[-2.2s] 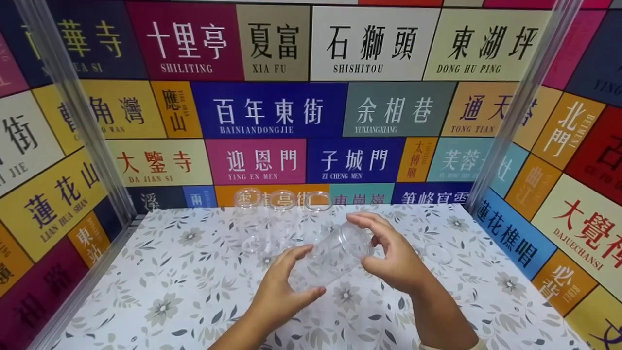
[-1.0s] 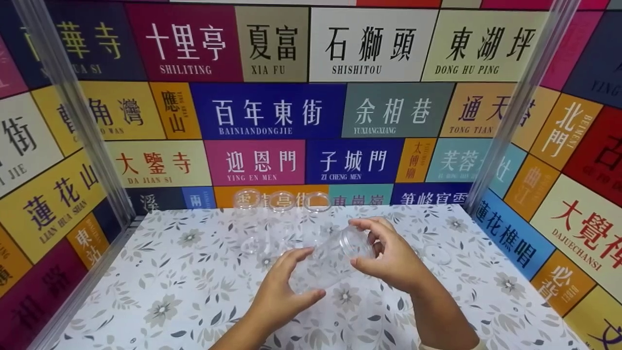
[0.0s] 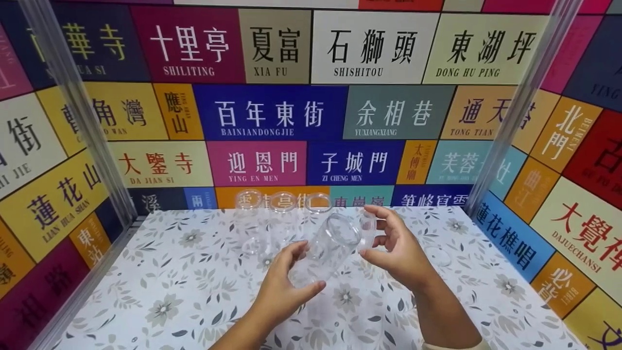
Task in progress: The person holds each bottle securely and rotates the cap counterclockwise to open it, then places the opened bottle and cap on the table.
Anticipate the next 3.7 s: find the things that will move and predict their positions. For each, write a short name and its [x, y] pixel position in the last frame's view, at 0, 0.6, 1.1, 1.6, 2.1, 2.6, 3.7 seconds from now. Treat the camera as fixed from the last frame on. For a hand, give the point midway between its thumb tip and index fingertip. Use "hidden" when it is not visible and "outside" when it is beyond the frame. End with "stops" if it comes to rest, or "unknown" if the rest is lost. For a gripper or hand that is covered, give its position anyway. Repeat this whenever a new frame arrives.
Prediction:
clear plastic bottle: [324, 252] [336, 237] [353, 230] [356, 232] [358, 229] stops
clear plastic bottle cap: [361, 230] [392, 236] [426, 240] [438, 257] [431, 271] [444, 279] [448, 272]
left hand: [322, 257] [340, 242] [357, 235] [361, 236] [359, 232] stops
right hand: [369, 224] [395, 228] [426, 233] [436, 248] [432, 263] [448, 268] [449, 255]

